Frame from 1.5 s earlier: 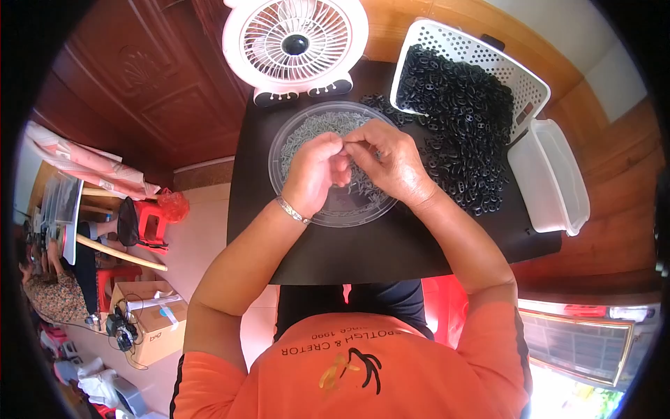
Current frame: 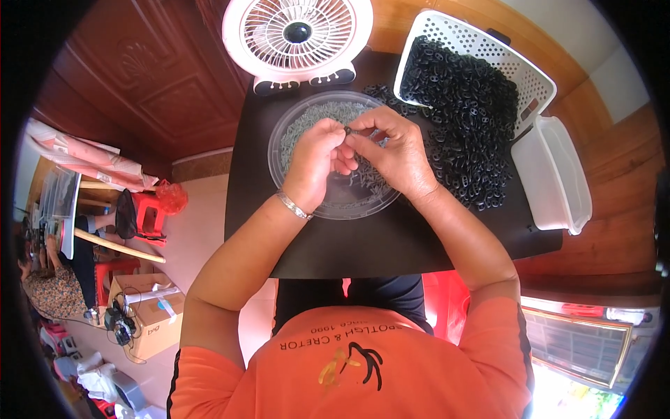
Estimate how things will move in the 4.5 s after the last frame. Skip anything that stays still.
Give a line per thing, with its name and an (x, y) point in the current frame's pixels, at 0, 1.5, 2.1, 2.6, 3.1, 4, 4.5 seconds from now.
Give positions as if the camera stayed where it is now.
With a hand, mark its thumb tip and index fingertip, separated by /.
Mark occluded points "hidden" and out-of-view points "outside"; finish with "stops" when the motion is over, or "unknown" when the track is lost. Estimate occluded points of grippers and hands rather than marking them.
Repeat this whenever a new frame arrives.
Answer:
left hand: (341, 129)/(346, 139) (323, 117)/(325, 128) (341, 128)/(347, 138) (338, 126)/(344, 137) (339, 125)/(342, 138) (364, 141)/(362, 149) (343, 130)/(345, 143)
right hand: (353, 140)/(357, 129) (356, 166)/(354, 161) (357, 137)/(355, 137) (362, 129)/(364, 141) (362, 122)/(357, 128) (359, 130)/(360, 150) (355, 137)/(357, 147)

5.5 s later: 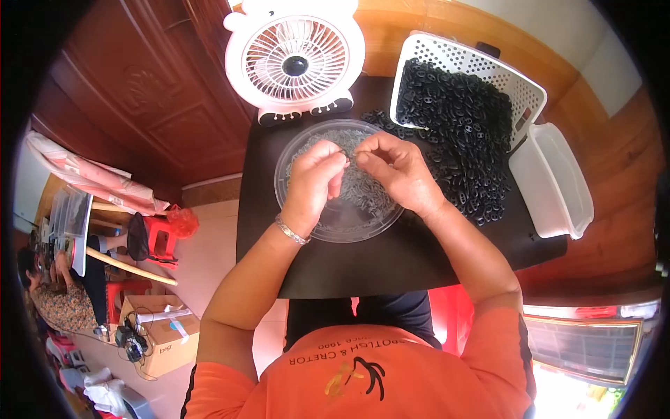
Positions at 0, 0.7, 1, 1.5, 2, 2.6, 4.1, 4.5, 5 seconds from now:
black oval plastic piece: hidden hidden hidden hidden hidden hidden (380, 147) (361, 158) (355, 163)
left hand: (341, 154)/(344, 166) (350, 161)/(350, 170) (349, 162)/(350, 170) (352, 165)/(351, 174) (355, 166)/(356, 179) (337, 160)/(340, 171) (339, 163)/(345, 173) (337, 160)/(345, 171) (332, 157)/(337, 169)
right hand: (362, 157)/(363, 161) (366, 161)/(368, 167) (367, 162)/(368, 166) (365, 164)/(367, 167) (370, 166)/(374, 168) (431, 155)/(430, 149) (386, 154)/(383, 140) (367, 167)/(359, 151) (363, 176)/(349, 158)

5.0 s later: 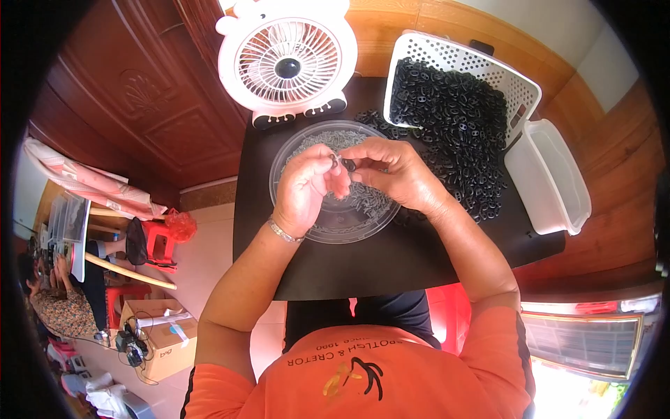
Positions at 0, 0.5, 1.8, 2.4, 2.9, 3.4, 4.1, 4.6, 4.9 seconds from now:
black oval plastic piece: (334, 161) (334, 158) (345, 161) (339, 160) hidden hidden hidden (342, 174) (344, 176)
left hand: (325, 159)/(331, 170) (322, 156)/(330, 168) (339, 163)/(342, 176) (332, 164)/(338, 168) (330, 162)/(342, 168) (332, 162)/(343, 169) (331, 167)/(341, 176) (329, 169)/(340, 182) (332, 172)/(342, 186)
right hand: (356, 177)/(342, 159) (350, 169)/(342, 163) (355, 163)/(348, 152) (340, 178)/(341, 153) (344, 179)/(341, 150) (341, 179)/(341, 155) (337, 191)/(340, 162) stops

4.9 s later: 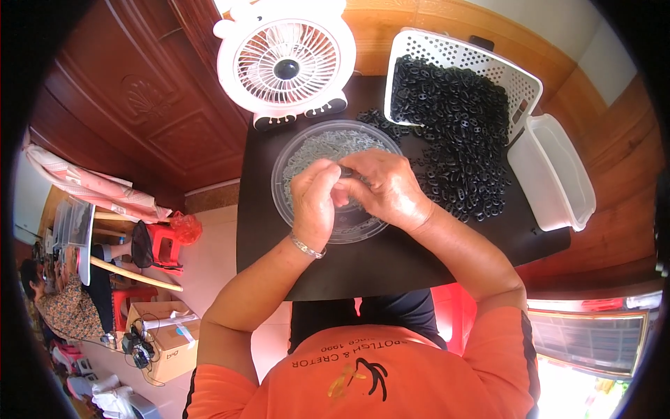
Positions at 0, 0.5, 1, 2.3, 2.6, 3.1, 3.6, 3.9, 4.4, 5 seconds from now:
left hand: (333, 168)/(343, 181) (325, 156)/(338, 162) (328, 158)/(337, 164) (356, 191)/(354, 201) (353, 202)/(349, 209) (344, 205)/(340, 213) (334, 214)/(332, 220) (323, 205)/(324, 215) stops
right hand: (341, 186)/(345, 167) (364, 152)/(372, 140) (572, 138)/(585, 127) (509, 157)/(512, 149) (569, 198)/(572, 192) (558, 219)/(562, 215) (523, 249)/(523, 241) (538, 253)/(544, 249) (526, 267)/(530, 267) (549, 239)/(559, 234)

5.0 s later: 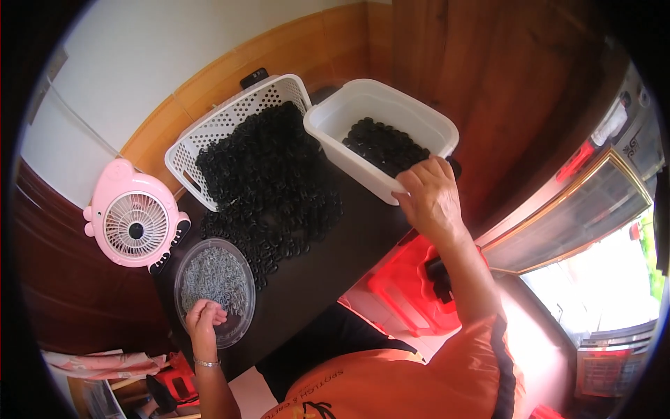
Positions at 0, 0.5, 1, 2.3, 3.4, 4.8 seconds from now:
white plastic tub: (380, 139) (398, 157) (431, 135) (374, 148) (361, 154) (361, 154)
left hand: (209, 302)/(218, 308) (210, 300)/(219, 306) (210, 302)/(220, 307) (222, 305)/(227, 308) (218, 324)/(218, 329) (216, 320)/(220, 316)
right hand: (402, 195)/(404, 184) (423, 229)/(419, 223) (454, 212)/(456, 202) (413, 194)/(413, 183) (278, 231)/(276, 224) (215, 311)/(217, 314)

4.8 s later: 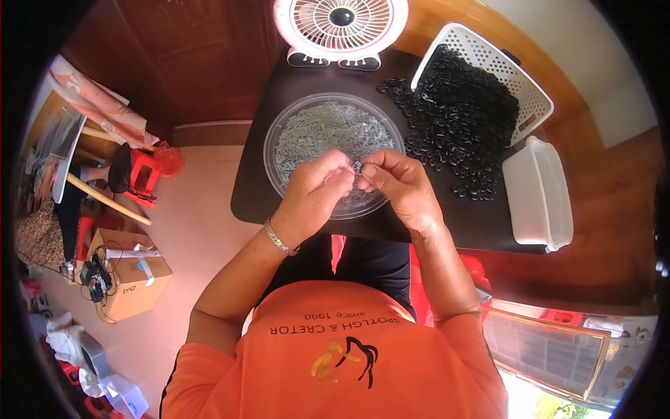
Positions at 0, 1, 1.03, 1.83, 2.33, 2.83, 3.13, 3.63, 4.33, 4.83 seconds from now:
black oval plastic piece: (357, 167) (336, 183) (335, 185) (314, 197) (302, 205) (308, 195) (319, 188) hidden hidden (337, 147)
left hand: (348, 175)/(352, 174) (329, 183)/(325, 188) (329, 186)/(325, 190) (315, 202)/(317, 215) (298, 205)/(303, 213) (301, 192)/(305, 201) (311, 184)/(315, 195) (342, 153)/(342, 154) (342, 154)/(342, 154) (330, 144)/(332, 155)
right hand: (367, 169)/(361, 172) (348, 179)/(342, 186) (345, 182)/(341, 188) (330, 216)/(326, 201) (356, 166)/(357, 159) (365, 149)/(360, 145) (360, 148)/(356, 144) (344, 136)/(343, 139) (345, 139)/(345, 151) (343, 143)/(342, 149)

